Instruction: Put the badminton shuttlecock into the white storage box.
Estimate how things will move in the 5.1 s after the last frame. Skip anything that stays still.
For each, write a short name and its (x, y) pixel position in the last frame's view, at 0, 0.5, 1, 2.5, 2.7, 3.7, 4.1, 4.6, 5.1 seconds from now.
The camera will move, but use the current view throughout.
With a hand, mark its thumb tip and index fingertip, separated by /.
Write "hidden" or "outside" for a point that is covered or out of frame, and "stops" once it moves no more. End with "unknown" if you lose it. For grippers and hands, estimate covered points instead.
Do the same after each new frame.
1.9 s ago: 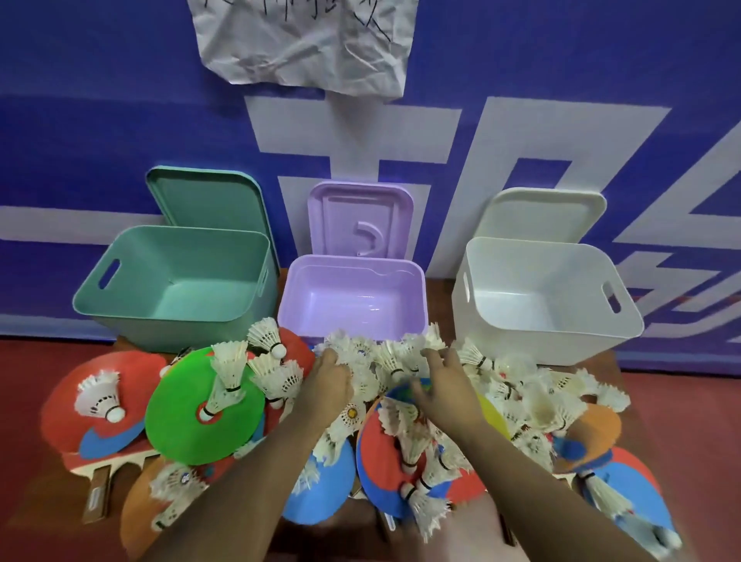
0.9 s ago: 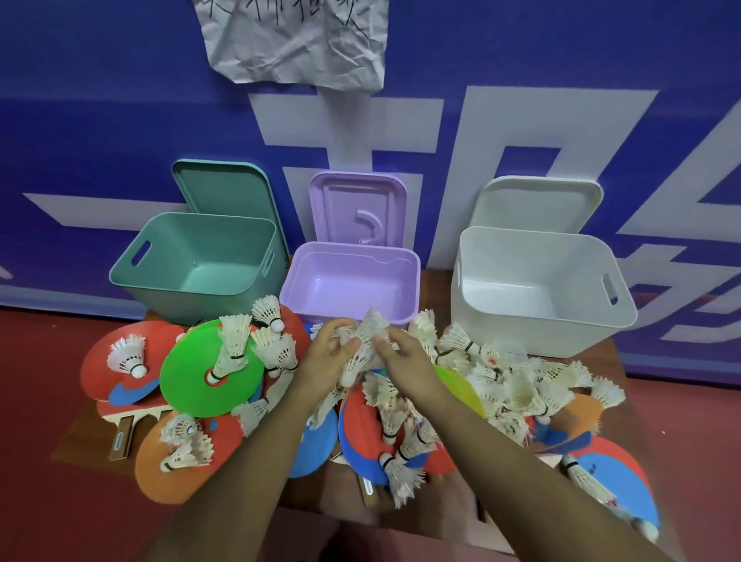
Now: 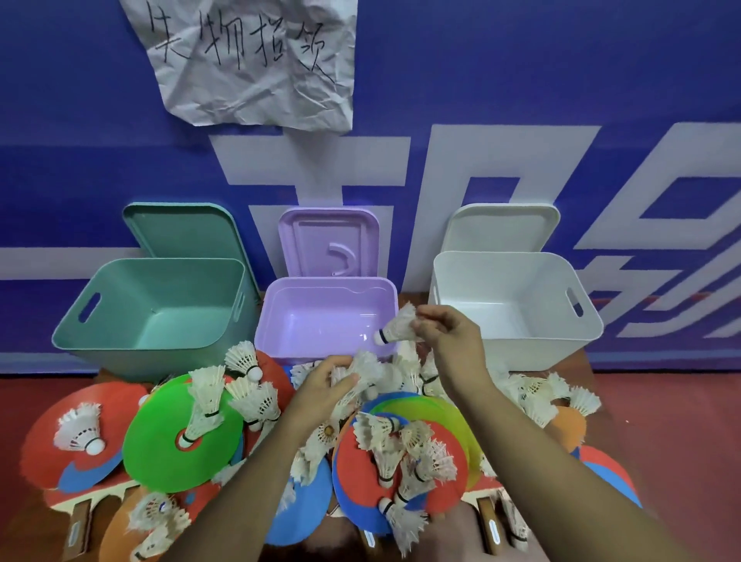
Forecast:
bunch of white shuttlecocks: (365, 374) (437, 300) (479, 308) (488, 328) stops
bunch of white shuttlecocks: hidden hidden hidden (518, 362) (507, 367) (477, 410) (454, 401) (461, 392) (508, 327)
left hand: (360, 374)/(359, 364) (431, 316)/(434, 276) (476, 313)/(479, 285) (494, 385)/(495, 388) (490, 391)/(495, 380) (500, 436)/(481, 389) (472, 424)/(453, 394) (476, 411)/(455, 374) (505, 349)/(491, 312)
right hand: (416, 325)/(418, 313) (443, 296)/(456, 281) (500, 303)/(501, 301) (562, 363)/(569, 370) (549, 363)/(556, 373) (510, 428)/(517, 424) (513, 437)/(512, 403) (532, 414)/(516, 404) (562, 312)/(536, 316)

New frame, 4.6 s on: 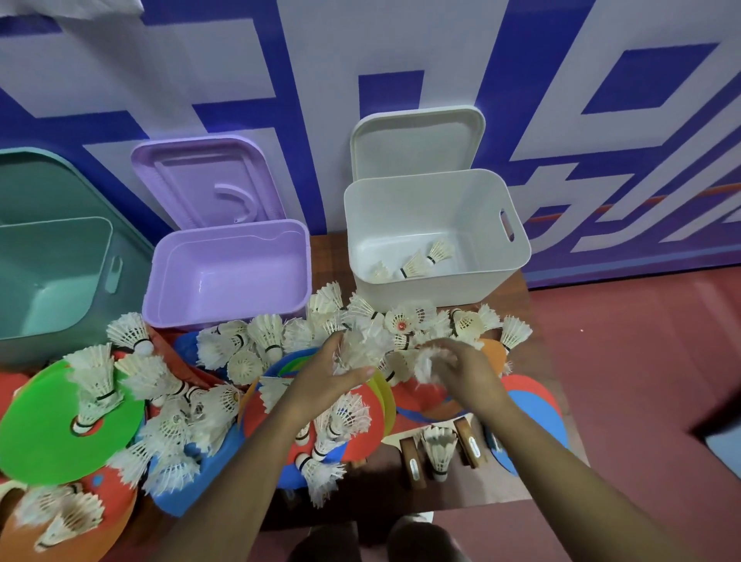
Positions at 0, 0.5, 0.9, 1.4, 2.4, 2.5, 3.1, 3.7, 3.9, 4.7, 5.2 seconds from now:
bunch of white shuttlecocks: (365, 345) (411, 270) (411, 259) (421, 239) (466, 268) stops
bunch of white shuttlecocks: hidden hidden hidden hidden (407, 353) (402, 355) (388, 326) (381, 316) (375, 328) (344, 344) (387, 337)
left hand: (372, 368)/(352, 329) (401, 297)/(390, 253) (406, 289)/(400, 248) (406, 248)/(406, 212) (389, 344)/(391, 336) (385, 356)/(379, 343) (370, 323)/(373, 320) (368, 338)/(365, 298) (369, 347)/(362, 302) (352, 355)/(348, 318) (408, 355)/(403, 304)
right hand: (442, 359)/(428, 349) (461, 247)/(438, 254) (453, 240)/(438, 226) (469, 181)/(450, 210) (435, 335)/(435, 310) (421, 341)/(418, 313) (417, 324)/(420, 315) (406, 300)/(419, 321) (382, 327)/(388, 331) (415, 362)/(407, 354) (402, 326)/(395, 340)

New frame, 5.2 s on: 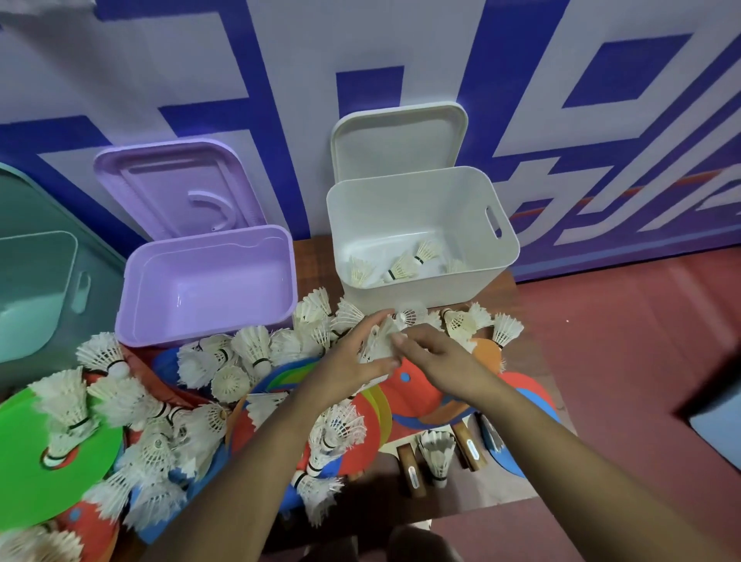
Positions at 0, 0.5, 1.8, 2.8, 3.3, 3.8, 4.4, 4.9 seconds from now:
bunch of white shuttlecocks: (380, 344) (373, 342) (449, 262) hidden hidden hidden hidden hidden
bunch of white shuttlecocks: hidden hidden hidden (454, 333) (453, 318) (372, 348) (321, 358) (196, 399)
left hand: (402, 362)/(394, 308) (389, 359)/(375, 314) (440, 274)/(443, 260) (451, 349)/(454, 346) (454, 342)/(442, 299) (264, 341)/(242, 335) (227, 340)/(218, 338) (192, 404)/(194, 369)
right hand: (395, 332)/(388, 347) (421, 343)/(417, 338) (503, 266)/(494, 266) (502, 326)/(501, 327) (465, 317)/(458, 318) (362, 351)/(375, 337) (314, 383)/(330, 320) (210, 429)/(183, 361)

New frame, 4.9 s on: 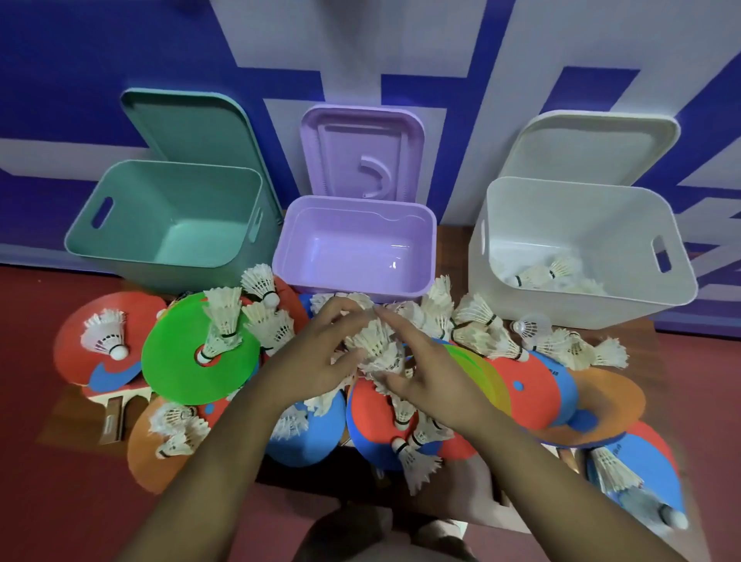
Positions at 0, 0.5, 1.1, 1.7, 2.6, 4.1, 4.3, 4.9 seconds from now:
bunch of white shuttlecocks: (374, 344) (341, 304) (348, 317) (384, 329) (395, 349) (558, 270) (563, 267) (515, 264)
left hand: (366, 348)/(374, 318) (345, 329)/(325, 277) (347, 334)/(336, 285) (376, 366)/(370, 305) (408, 391)/(403, 355) (570, 285)/(562, 243) (572, 254)/(570, 233) (392, 404)/(391, 388)
right hand: (380, 374)/(377, 307) (387, 301)/(385, 288) (416, 286)/(413, 295) (418, 306)/(405, 317) (448, 422)/(451, 399) (602, 271)/(594, 255) (610, 272)/(606, 252) (450, 426)/(450, 400)

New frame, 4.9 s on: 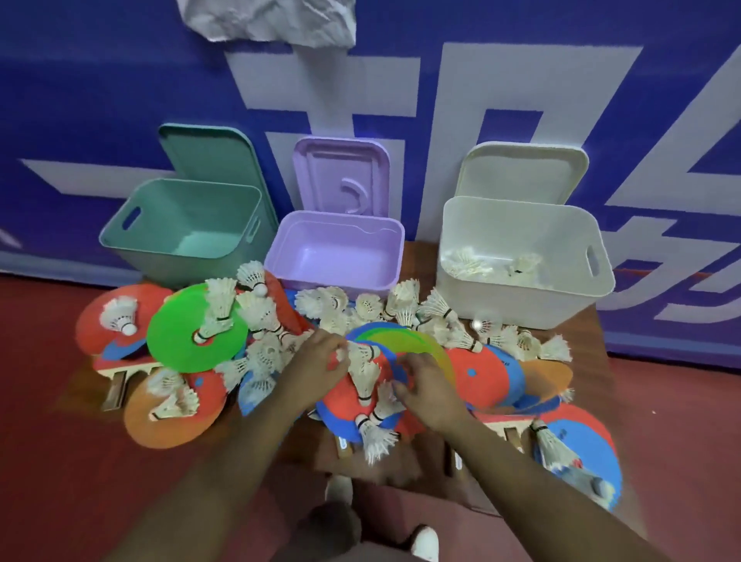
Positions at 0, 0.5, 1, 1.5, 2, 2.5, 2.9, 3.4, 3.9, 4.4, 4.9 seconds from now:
bunch of white shuttlecocks: (361, 369) (362, 372) (359, 378) (346, 386) (337, 375) (336, 389) (324, 371) (329, 356) (336, 357) (337, 351) (349, 337)
white shuttlecock: hidden hidden hidden hidden hidden hidden hidden (260, 341) (260, 341) (318, 363) (353, 328)
left hand: (347, 362)/(348, 352) (350, 390)/(358, 371) (352, 382)/(361, 370) (334, 397)/(338, 390) (333, 391)/(341, 356) (339, 401)/(350, 354) (321, 373)/(329, 352) (320, 371)/(328, 341) (328, 369)/(333, 353) (335, 363)/(341, 342) (347, 349)/(348, 331)
right hand: (394, 383)/(398, 366) (393, 408)/(397, 390) (363, 448)/(388, 438) (373, 412)/(395, 383) (374, 407)/(394, 399) (342, 370)/(354, 364) (354, 345)/(361, 340) (347, 372)/(366, 342) (382, 351)/(397, 360) (376, 416)/(384, 415) (383, 380)/(401, 381)

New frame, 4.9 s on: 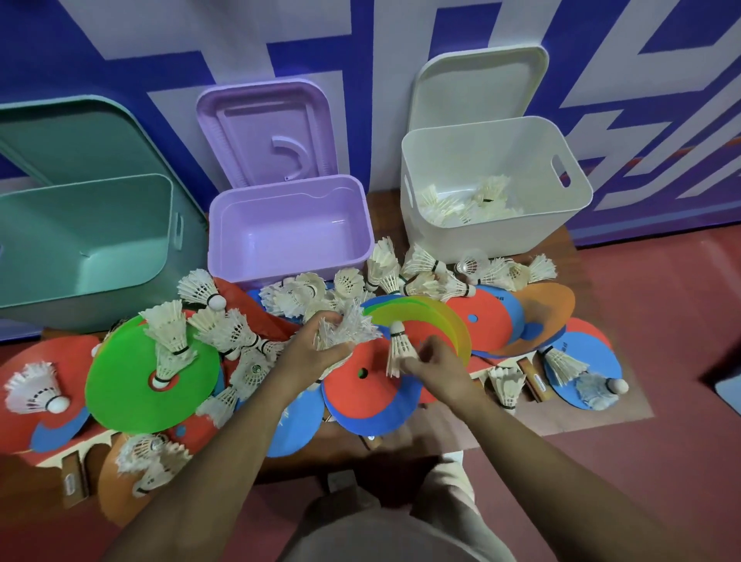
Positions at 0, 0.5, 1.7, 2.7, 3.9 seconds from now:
bunch of white shuttlecocks: (346, 330) (438, 221) (451, 204) stops
white shuttlecock: (401, 350) (726, 98) hidden hidden hidden
bunch of white shuttlecocks: hidden hidden (329, 302) (311, 292) (304, 280)
white shuttlecock: hidden hidden (367, 279) (333, 279) (327, 290)
left hand: (351, 346)/(346, 326) (458, 234)/(452, 208) (326, 332)/(330, 322) (318, 305)/(309, 305) (297, 279)/(308, 278)
right hand: (398, 363)/(418, 358) (504, 200)/(517, 179) (417, 292)/(410, 277) (336, 297)/(347, 298) (338, 278)/(330, 289)

